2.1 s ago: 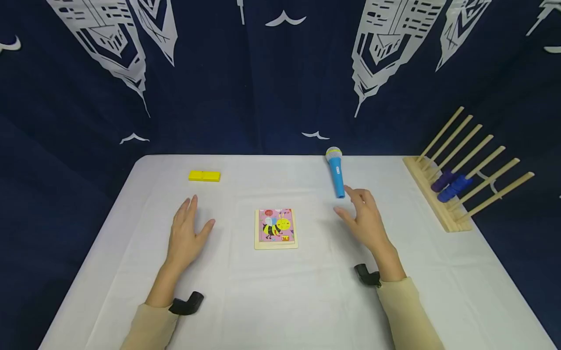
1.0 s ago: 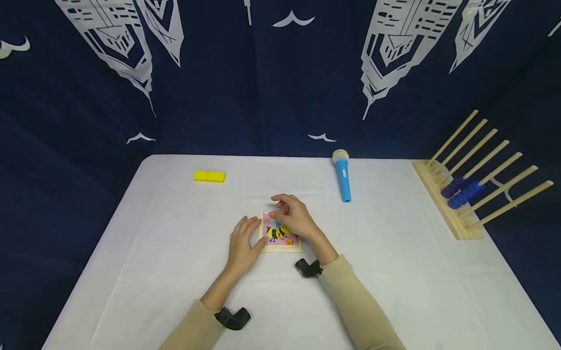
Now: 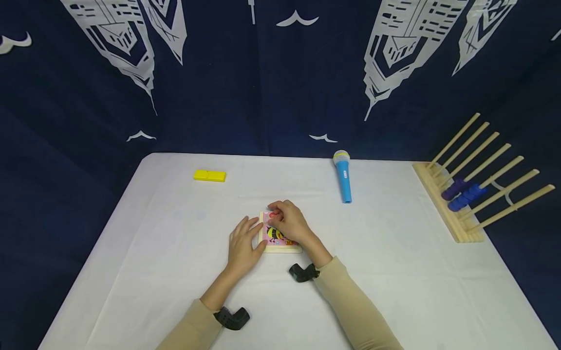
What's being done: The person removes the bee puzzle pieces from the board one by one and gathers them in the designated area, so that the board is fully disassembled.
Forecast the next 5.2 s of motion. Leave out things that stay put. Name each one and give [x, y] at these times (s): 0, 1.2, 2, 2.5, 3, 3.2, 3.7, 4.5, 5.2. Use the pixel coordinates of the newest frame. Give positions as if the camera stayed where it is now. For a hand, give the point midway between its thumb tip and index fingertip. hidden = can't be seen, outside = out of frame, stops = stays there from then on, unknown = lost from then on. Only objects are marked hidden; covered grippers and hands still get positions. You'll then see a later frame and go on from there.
pink corner puzzle piece with red mark: [267, 218] [268, 217] [318, 205] [338, 218] stops
right hand: [275, 214] [276, 214] [325, 201] [347, 215] [351, 215] [355, 210] [318, 206] [286, 210] [285, 213]

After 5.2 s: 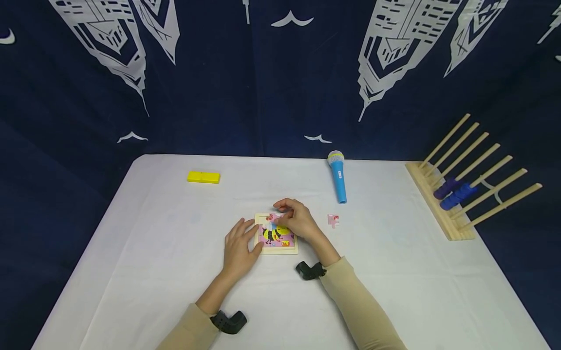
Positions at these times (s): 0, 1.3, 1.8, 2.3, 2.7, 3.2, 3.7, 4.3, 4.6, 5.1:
pink edge puzzle piece with red tab: [273, 218] [275, 217] [274, 215] [329, 209] [350, 219] stops
right hand: [281, 214] [281, 218] [282, 213] [338, 206] [360, 214] [359, 215] [346, 202] [295, 204] [291, 208] [292, 213]

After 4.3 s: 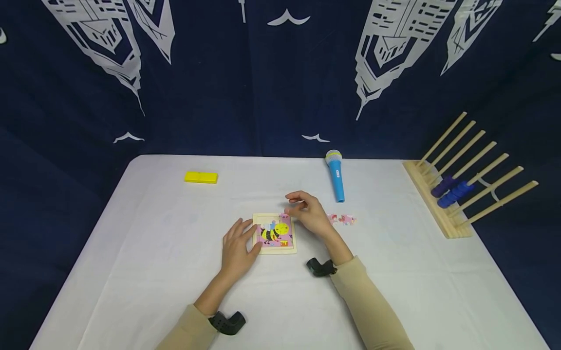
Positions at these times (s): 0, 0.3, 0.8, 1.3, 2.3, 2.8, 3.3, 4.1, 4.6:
pink corner puzzle piece with yellow tab: [285, 218] [285, 218] [285, 218] [285, 217] [287, 217] [300, 209] [369, 218] [362, 220] [361, 220]
right hand: [292, 204] [289, 208] [290, 212] [290, 214] [291, 217] [308, 205] [375, 211] [374, 210] [331, 205]

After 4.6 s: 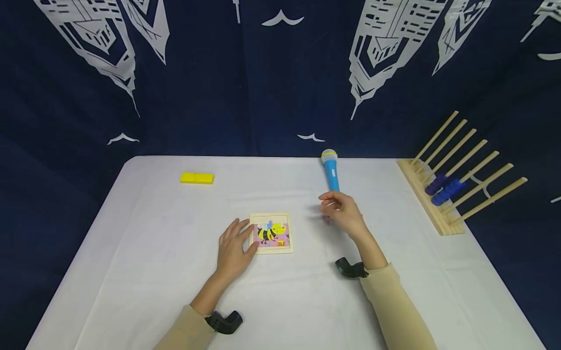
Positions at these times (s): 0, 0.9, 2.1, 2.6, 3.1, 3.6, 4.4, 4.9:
right hand: [327, 204] [266, 223] [266, 227] [265, 229] [265, 230] [265, 230] [267, 227] [267, 226]

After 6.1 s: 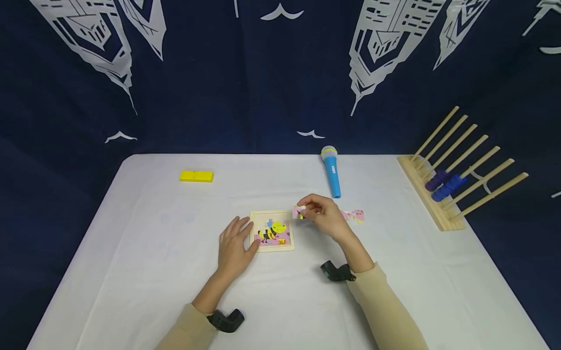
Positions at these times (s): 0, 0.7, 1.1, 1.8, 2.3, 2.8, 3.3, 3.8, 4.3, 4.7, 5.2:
pink puzzle piece with bee tail: [299, 213] [332, 230] stops
right hand: [306, 209] [340, 226] [340, 220] [278, 216] [273, 223] [274, 224] [274, 225] [275, 226] [274, 226] [274, 225] [278, 217]

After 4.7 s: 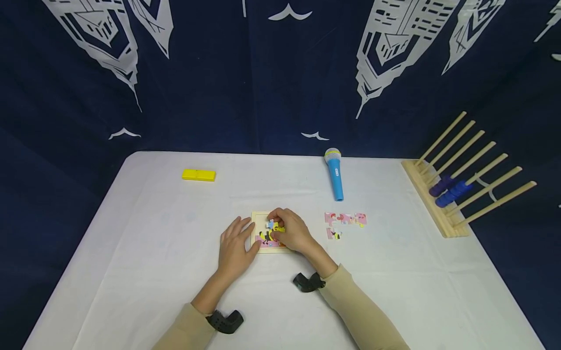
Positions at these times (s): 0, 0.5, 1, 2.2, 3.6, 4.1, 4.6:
puzzle piece with blue wing and bee stripes: [272, 227] [274, 225] [330, 220] [349, 234] stops
right hand: [276, 227] [281, 219] [338, 212] [360, 217] [287, 226] stops

